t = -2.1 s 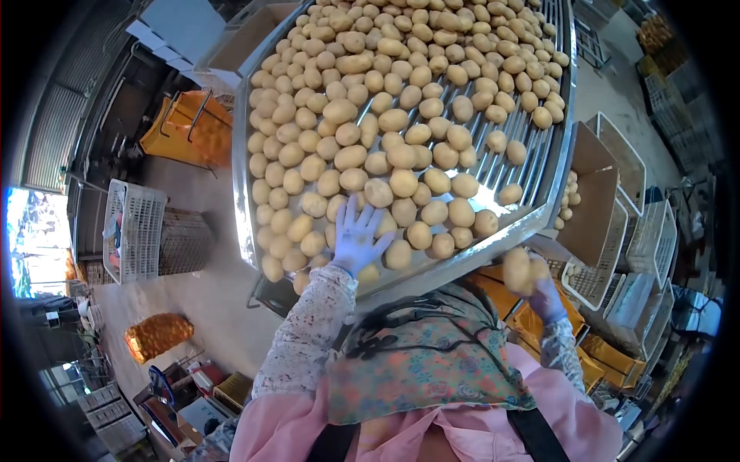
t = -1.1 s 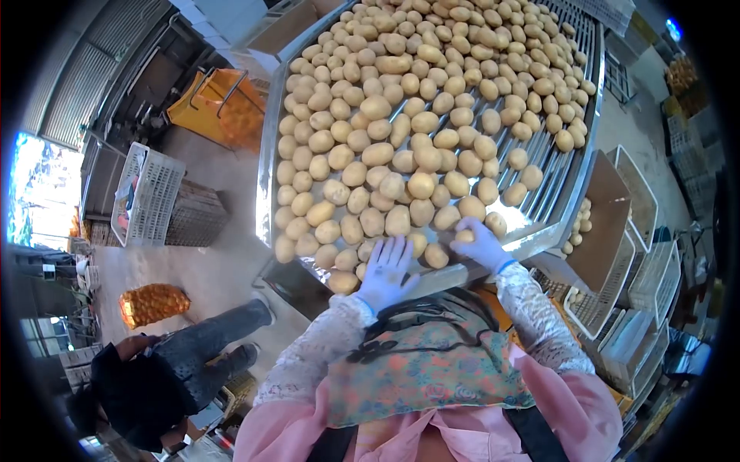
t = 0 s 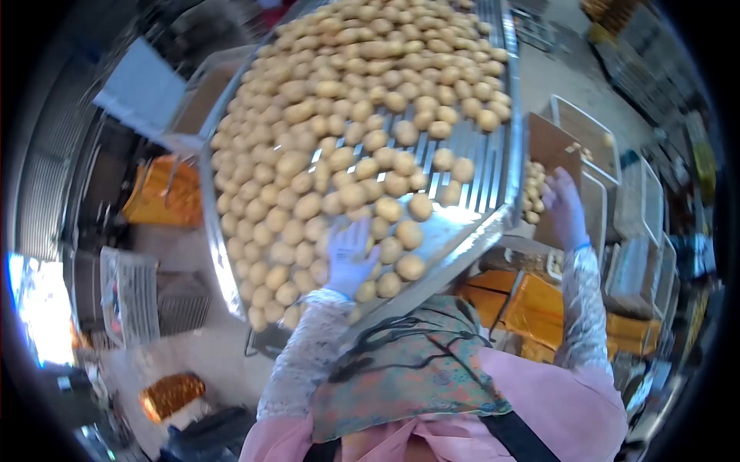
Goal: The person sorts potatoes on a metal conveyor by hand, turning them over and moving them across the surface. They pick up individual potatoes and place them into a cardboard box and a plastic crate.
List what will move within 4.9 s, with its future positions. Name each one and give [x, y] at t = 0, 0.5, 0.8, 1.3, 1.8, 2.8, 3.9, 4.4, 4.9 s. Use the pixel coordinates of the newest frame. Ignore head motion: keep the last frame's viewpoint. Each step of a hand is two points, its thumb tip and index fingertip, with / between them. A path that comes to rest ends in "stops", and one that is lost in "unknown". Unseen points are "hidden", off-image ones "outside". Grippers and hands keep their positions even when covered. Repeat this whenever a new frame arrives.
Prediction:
yellow potato: hidden [381, 252] [381, 252] [359, 258] hidden hidden hidden hidden hidden
scuffed pale potato: [325, 238] [325, 238] [325, 238] [325, 238] [325, 238] [338, 245] hidden hidden hidden
left hand: [377, 258]/[367, 229] [307, 307]/[286, 289] [350, 318]/[332, 295] [359, 309]/[327, 289] [364, 290]/[343, 265] [338, 301]/[331, 290] [388, 299]/[383, 270] [363, 304]/[343, 277] [351, 257]/[329, 241]
right hand: [555, 189]/[545, 182] [385, 307]/[367, 292] [409, 282]/[395, 272] [357, 268]/[347, 250] [445, 249]/[441, 220] [350, 249]/[342, 240] [516, 211]/[517, 201] [354, 249]/[356, 224] [500, 271]/[502, 245]

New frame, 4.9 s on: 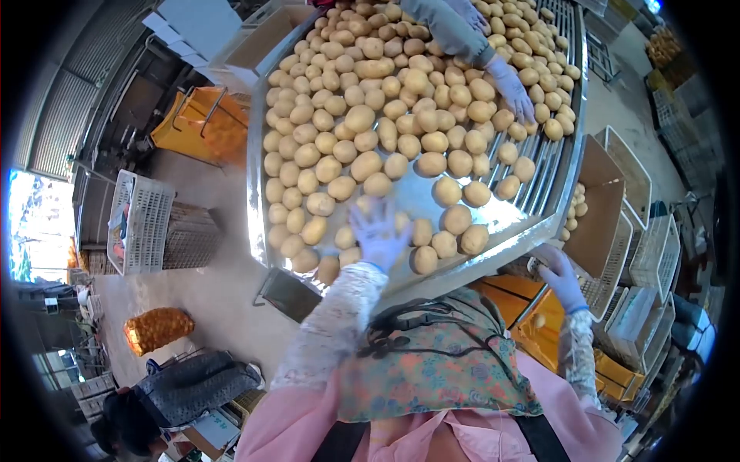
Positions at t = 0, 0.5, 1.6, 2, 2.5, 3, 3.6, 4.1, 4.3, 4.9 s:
small oval potato: [508, 187] [508, 187] [492, 179] hidden hidden hidden hidden hidden hidden hidden
yellow potato: hidden hidden hidden hidden hidden hidden [482, 210] [488, 212] [499, 215] hidden
left hand: [400, 225]/[381, 203] [359, 260]/[339, 236] [424, 247]/[428, 225] [439, 177]/[422, 144] [388, 256]/[380, 228] [453, 251]/[454, 230] [436, 174]/[430, 153] [469, 227]/[471, 198] [414, 262]/[415, 232] [448, 188]/[442, 164]
right hand: [536, 275]/[543, 251] [424, 230]/[422, 205] [493, 184]/[492, 169] [523, 156]/[524, 137] [436, 217]/[427, 194] [456, 199]/[451, 175] [550, 203]/[561, 185] [504, 197]/[482, 193] [517, 205]/[498, 199] [506, 236]/[503, 220]

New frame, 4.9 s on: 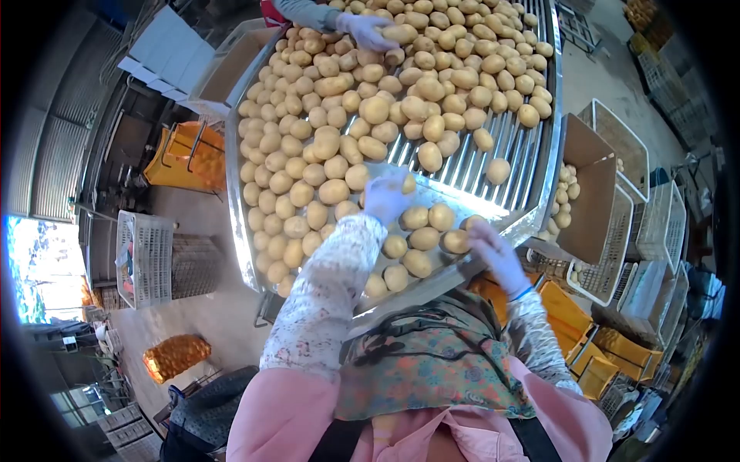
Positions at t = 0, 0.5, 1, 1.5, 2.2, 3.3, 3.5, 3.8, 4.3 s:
left hand: [417, 198]/[409, 173] [361, 308]/[356, 283] [342, 309]/[316, 283] [364, 282]/[348, 257] [396, 280]/[385, 250] [305, 265]/[285, 246] [362, 258]/[336, 236] [359, 275]/[346, 250] [384, 160]/[373, 147]
right hand: [481, 240]/[478, 223] [462, 227]/[455, 199] [373, 267]/[361, 249] [438, 259]/[431, 219] [369, 151]/[360, 139] [369, 298]/[350, 284] [372, 244]/[370, 240] [412, 148]/[407, 129] [509, 186]/[517, 166]

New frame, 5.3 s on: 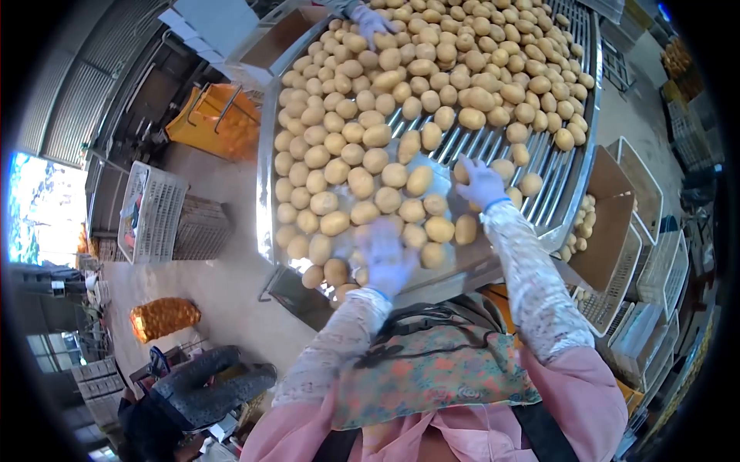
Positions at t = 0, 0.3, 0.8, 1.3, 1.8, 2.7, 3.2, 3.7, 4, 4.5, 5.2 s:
yellow potato: [464, 173] [525, 192] hidden hidden hidden hidden hidden hidden hidden hidden hidden
left hand: [406, 250]/[384, 225] [366, 274]/[359, 247] [382, 272]/[369, 242] [371, 252]/[358, 228] [393, 197]/[360, 181] [407, 213]/[403, 193] [491, 236]/[492, 209] [352, 273]/[340, 245] [399, 268]/[383, 237] [375, 237]/[351, 217] [366, 256]/[348, 235]
right hand: [462, 185]/[465, 155] [517, 200]/[526, 175] [467, 253]/[464, 218] [401, 294]/[384, 278] [454, 109]/[450, 91] [422, 278]/[412, 254] [558, 233]/[554, 223] [506, 215]/[502, 189] [482, 203]/[478, 180] [535, 287]/[539, 263] [392, 301]/[384, 292]

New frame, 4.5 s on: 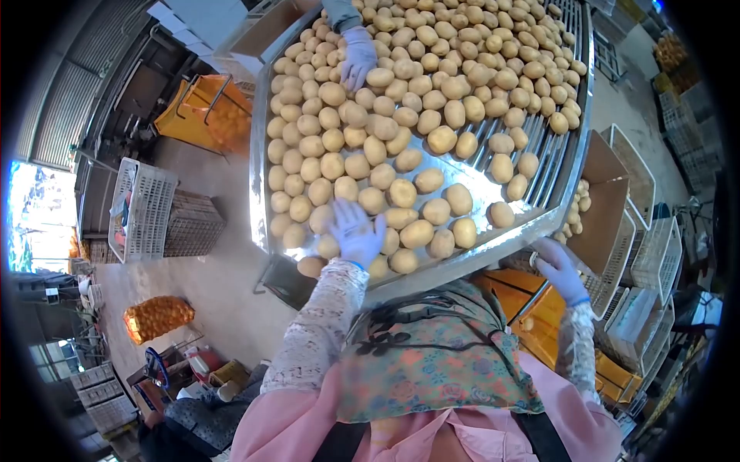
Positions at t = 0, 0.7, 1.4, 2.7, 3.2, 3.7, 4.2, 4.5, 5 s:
left hand: [373, 221]/[348, 201] [365, 241]/[346, 220] [417, 249]/[408, 219] [377, 235]/[365, 202] [385, 273]/[384, 242] [368, 262]/[358, 235] [353, 220]/[329, 202] [388, 244]/[385, 223] [378, 181]/[369, 162]
right hand: [536, 268]/[539, 244] [393, 286]/[385, 277] [507, 170]/[513, 148] [488, 180]/[486, 165] [582, 252]/[577, 249] [477, 236]/[469, 208] [389, 275]/[372, 270] [396, 151]/[388, 133] [444, 222]/[432, 200]

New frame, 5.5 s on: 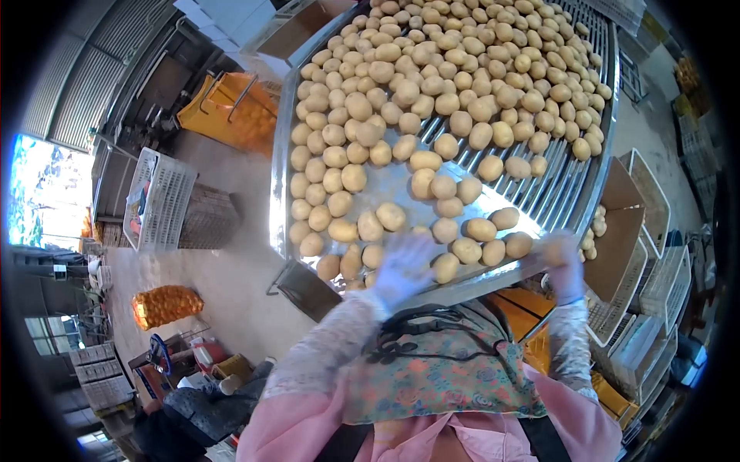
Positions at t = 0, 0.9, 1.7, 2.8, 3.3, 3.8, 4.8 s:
tan potato: hidden [457, 229] [477, 234] hidden hidden hidden hidden
left hand: [433, 276]/[432, 244] [355, 255]/[340, 231] [391, 166]/[385, 155] [413, 286]/[410, 254] [406, 242]/[382, 218] [379, 105]/[360, 88] [418, 231]/[405, 205]
right hand: [570, 238]/[560, 228] [397, 291]/[384, 276] [470, 223]/[465, 219] [516, 265]/[531, 231] [438, 256]/[430, 232] [447, 79]/[444, 60] [468, 243]/[470, 221]

